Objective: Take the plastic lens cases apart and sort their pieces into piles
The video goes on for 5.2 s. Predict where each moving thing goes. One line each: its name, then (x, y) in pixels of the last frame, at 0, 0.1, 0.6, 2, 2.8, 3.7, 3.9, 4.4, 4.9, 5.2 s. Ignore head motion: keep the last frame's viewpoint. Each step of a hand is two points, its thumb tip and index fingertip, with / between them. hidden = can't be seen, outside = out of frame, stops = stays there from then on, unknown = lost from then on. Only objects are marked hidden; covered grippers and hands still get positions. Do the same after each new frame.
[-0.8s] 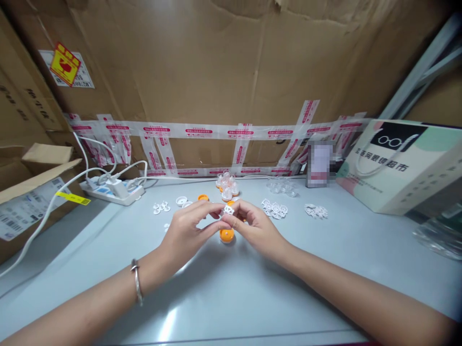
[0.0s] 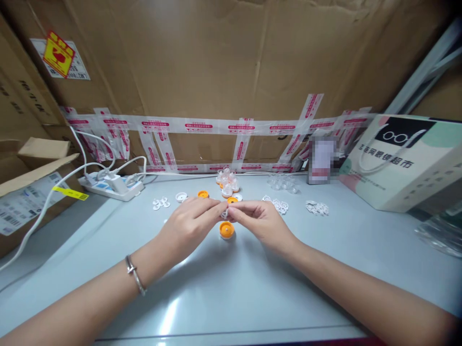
white perforated insert: (226, 213) (226, 215) (225, 217) (241, 197) (224, 217) (229, 209) (261, 194) hidden hidden hidden
white inner disc: (224, 214) (225, 216) (224, 218) (217, 203) (222, 217) (218, 211) (212, 204) (211, 202) (237, 196) (318, 193)
left hand: (220, 218)/(231, 210) (220, 220)/(230, 214) (220, 220)/(227, 216) (215, 206)/(212, 205) (219, 222)/(228, 213) (215, 216)/(222, 207) (210, 212)/(217, 201) (209, 211)/(216, 196) (224, 227)/(225, 199) (224, 231)/(225, 208)
right hand: (229, 211)/(219, 208) (228, 213)/(218, 210) (226, 214)/(219, 213) (243, 194)/(238, 197) (226, 210)/(215, 210) (231, 204)/(229, 211) (260, 192)/(261, 196) (259, 187)/(261, 192) (243, 194)/(244, 199) (318, 189)/(325, 195)

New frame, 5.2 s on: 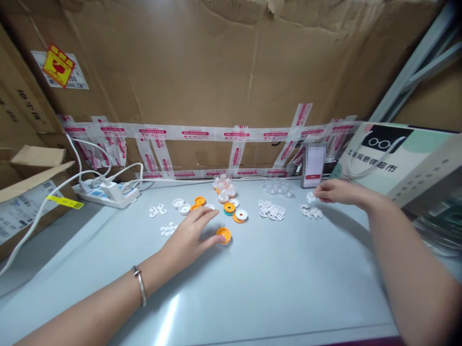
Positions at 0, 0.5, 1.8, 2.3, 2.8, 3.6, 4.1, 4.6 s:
orange round case half: (224, 235) (224, 235) (204, 204) stops
small white plug: hidden hidden hidden hidden hidden (217, 235) (167, 221) hidden
left hand: (221, 237)/(222, 214) (224, 244)/(225, 234) (221, 247)/(223, 236) (221, 243)/(220, 232) (222, 245)/(221, 246) (214, 236)/(212, 236) (168, 221)/(167, 223) (215, 239)/(217, 230)
right hand: (312, 193)/(318, 199) (283, 194)/(291, 197) (205, 206)/(203, 196) (227, 248)/(218, 230) (222, 253)/(226, 240) (222, 252)/(227, 242) (226, 251)/(225, 243) (225, 249)/(221, 238)

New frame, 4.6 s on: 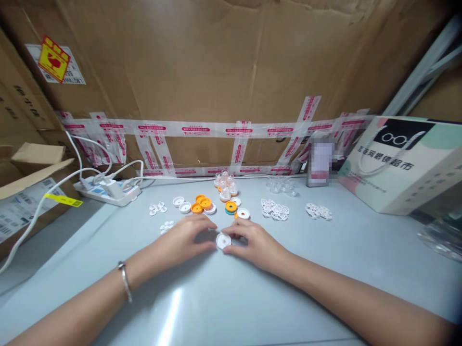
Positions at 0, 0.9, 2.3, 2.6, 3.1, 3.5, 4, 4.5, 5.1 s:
small white plug: hidden (227, 240) (182, 208) (177, 221) (176, 224) hidden hidden hidden hidden
left hand: (214, 240)/(216, 231) (223, 251)/(224, 243) (182, 213)/(183, 213) (179, 217)/(179, 220) (178, 221)/(180, 223) (215, 241)/(220, 230) (219, 239)/(218, 242) (222, 241)/(216, 245) (181, 211)/(183, 214)
right hand: (225, 251)/(221, 239) (231, 246)/(228, 243) (228, 219)/(227, 221) (229, 219)/(227, 223) (225, 249)/(223, 226) (225, 247)/(221, 234) (225, 246)/(223, 239) stops

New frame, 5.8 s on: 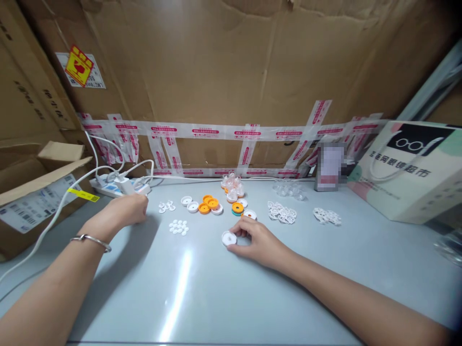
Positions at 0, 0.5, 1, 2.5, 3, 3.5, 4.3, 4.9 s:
white round case half: (230, 238) (230, 238) (248, 206) (243, 204) stops
small white ring: hidden hidden (230, 239) (167, 202) hidden hidden hidden hidden
pink and white case base: hidden hidden hidden hidden (242, 191) (242, 183) (225, 237) (229, 238)
clear dome cover: hidden hidden hidden hidden (244, 185) (246, 177) (227, 229) (231, 232)
left hand: (138, 217)/(140, 218) (164, 203)/(151, 209) (218, 236)/(226, 225) (167, 199)/(168, 201) (171, 193)/(172, 195) (175, 190)/(177, 190) (227, 245)/(227, 237) (225, 247)/(229, 239)
right hand: (231, 246)/(231, 238) (232, 247)/(233, 237) (247, 211)/(248, 204) (250, 207)/(247, 202) (239, 191)/(244, 186) (242, 184)/(246, 179) (226, 243)/(225, 234) (218, 245)/(229, 229)

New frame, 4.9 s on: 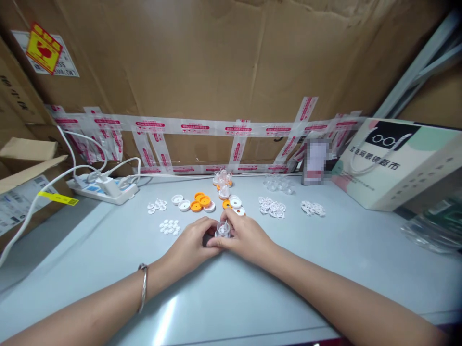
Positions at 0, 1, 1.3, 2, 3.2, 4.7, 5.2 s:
clear dome cover: (224, 229) (221, 231) (221, 231) (264, 168) hidden hidden hidden
white perforated insert: hidden hidden hidden (220, 233) (221, 230) (226, 221) (223, 223)
left hand: (219, 244)/(222, 237) (216, 247)/(218, 238) (214, 247)/(219, 238) (219, 246)/(223, 235) (227, 245)/(227, 233) (219, 229)/(228, 220) (217, 229)/(228, 220)
right hand: (211, 243)/(222, 227) (217, 243)/(214, 225) (218, 241)/(216, 230) (259, 173)/(263, 166) (223, 234)/(219, 230) (225, 225)/(232, 223) (229, 217)/(222, 221)

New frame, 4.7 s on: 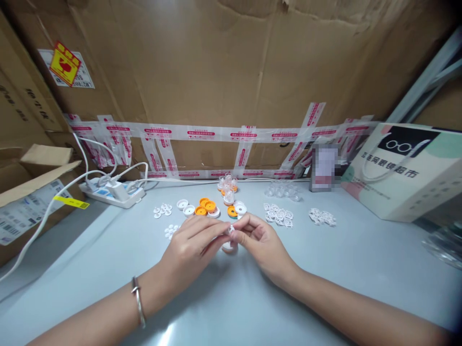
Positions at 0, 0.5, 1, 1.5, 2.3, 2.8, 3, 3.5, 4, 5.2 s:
white perforated insert: (230, 230) (228, 232) (228, 236) (229, 235) (226, 225) (228, 213) (236, 206) (280, 208) hidden hidden
white inner disc: (229, 231) (226, 233) (227, 237) (228, 236) (224, 225) (226, 213) (215, 209) (216, 210) (231, 220) (231, 207)
left hand: (224, 239)/(233, 229) (221, 238)/(233, 229) (221, 239)/(232, 233) (222, 240)/(233, 233) (222, 231)/(226, 221) (226, 219)/(228, 210) (218, 213)/(216, 207) (217, 210)/(219, 202) (228, 221)/(231, 221) (221, 214)/(235, 205)
right hand: (230, 234)/(236, 232) (234, 227)/(227, 229) (231, 231)/(223, 231) (232, 230)/(225, 231) (227, 224)/(230, 226) (228, 210)/(234, 214) (237, 204)/(237, 207) (279, 209)/(282, 207) (233, 223)/(226, 221) (233, 201)/(235, 208)

